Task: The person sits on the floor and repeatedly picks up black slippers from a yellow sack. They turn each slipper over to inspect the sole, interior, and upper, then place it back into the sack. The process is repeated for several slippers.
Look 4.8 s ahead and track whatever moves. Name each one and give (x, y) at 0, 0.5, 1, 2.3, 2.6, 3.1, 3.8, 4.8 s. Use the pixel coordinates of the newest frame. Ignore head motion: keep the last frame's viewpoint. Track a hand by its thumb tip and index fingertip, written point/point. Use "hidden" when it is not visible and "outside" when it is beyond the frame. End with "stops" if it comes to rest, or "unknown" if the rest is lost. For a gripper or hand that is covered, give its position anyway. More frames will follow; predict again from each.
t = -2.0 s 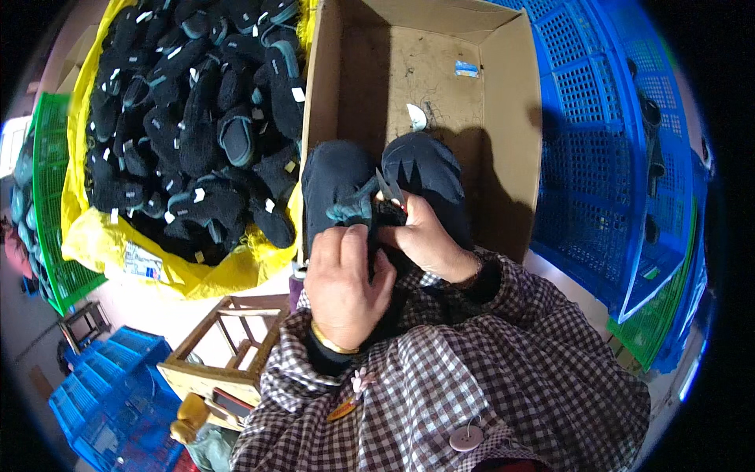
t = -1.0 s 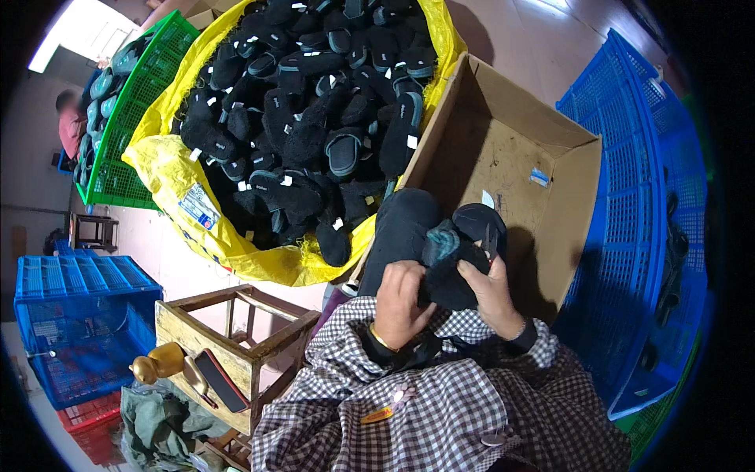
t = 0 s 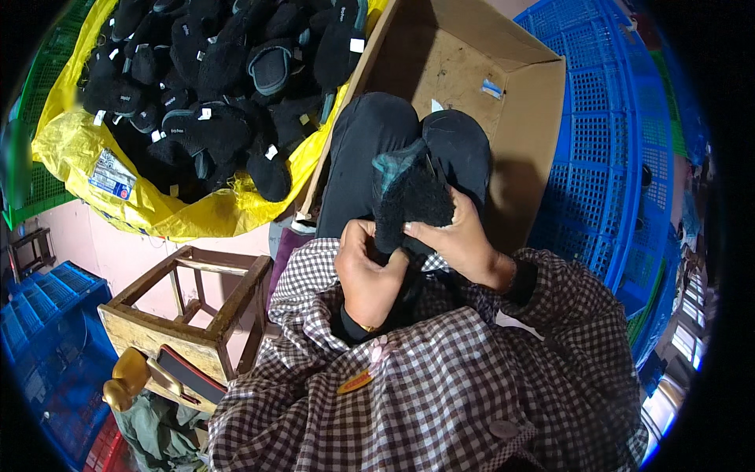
green plaid slipper with black fleece lining: (408, 196) (403, 189) (411, 170) (392, 175) (394, 173) (389, 180) (422, 236) (429, 219)
small thread snips: hidden hidden (454, 145) (425, 189) (405, 164) (417, 171) (443, 222) (451, 201)
left hand: (396, 247)/(379, 239) (392, 259)/(373, 234) (381, 224)/(361, 205) (387, 213)/(368, 184) (413, 224)/(397, 197) (402, 228)/(373, 181) (389, 266)/(418, 212) (391, 241)/(412, 203)
right hand: (404, 226)/(408, 193) (401, 209)/(392, 183) (412, 179)/(408, 166) (404, 208)/(421, 184) (394, 201)/(397, 169) (414, 184)/(409, 171) (428, 267)/(440, 206) (437, 234)/(458, 191)

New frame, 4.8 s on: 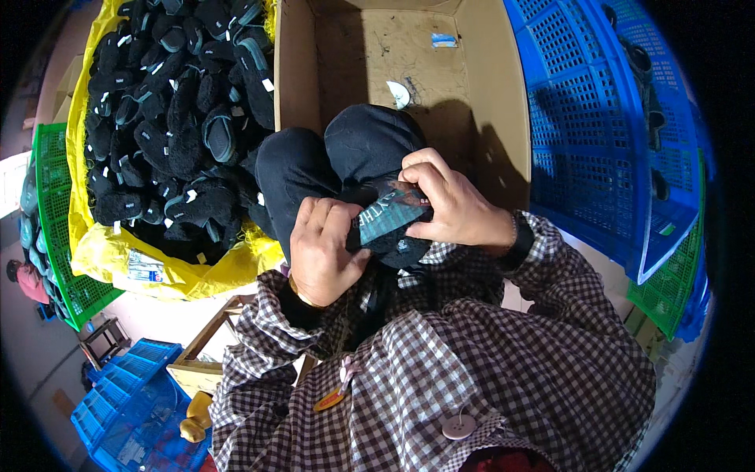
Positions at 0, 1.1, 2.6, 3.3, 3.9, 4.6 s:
green plaid slipper with black fleece lining: (387, 219) (387, 200) (348, 147) (362, 199) (384, 225) (381, 208)
small thread snips: (407, 191) hidden hidden hidden hidden (419, 142)
left hand: (357, 254)/(356, 213) (353, 228)/(345, 196) (331, 139)/(310, 129) (328, 178)/(327, 145) (341, 266)/(334, 257) (416, 217)/(423, 183)
right hand: (410, 228)/(405, 180) (395, 190)/(419, 168) (371, 169)/(384, 154) (427, 154)/(419, 163) (409, 158)/(410, 173) (422, 153)/(411, 170)

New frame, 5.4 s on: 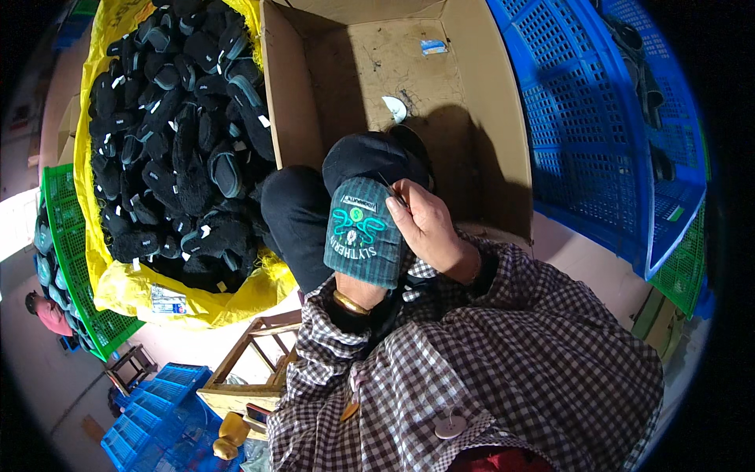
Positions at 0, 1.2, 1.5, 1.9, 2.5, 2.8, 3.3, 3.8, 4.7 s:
green plaid slipper with black fleece lining: (365, 236) (400, 248) (399, 247) (398, 255) (387, 242) (381, 243) (375, 238) (659, 64) hidden
small thread snips: (393, 192) (429, 180) (428, 174) (425, 181) (457, 148) (443, 156) (442, 150) (635, 126) (429, 135)
black fuzzy inside-out slipper with gray sole: (225, 166) (225, 166) (225, 166) (225, 166) (225, 166) (225, 166) (225, 166) (225, 166) (256, 227)
left hand: (393, 252)/(391, 217) (426, 256)/(432, 221) (429, 245)/(438, 205) (395, 301)/(407, 288) (352, 283)/(318, 246) (323, 270)/(313, 241) (299, 265)/(298, 235) (248, 227)/(248, 218) (270, 288)/(256, 256)
right hand: (386, 203)/(392, 195) (419, 183)/(422, 196) (417, 180)/(421, 189) (405, 188)/(418, 197) (448, 154)/(443, 177) (444, 167)/(432, 181) (443, 169)/(438, 173) (627, 124)/(606, 94) (410, 157)/(395, 137)

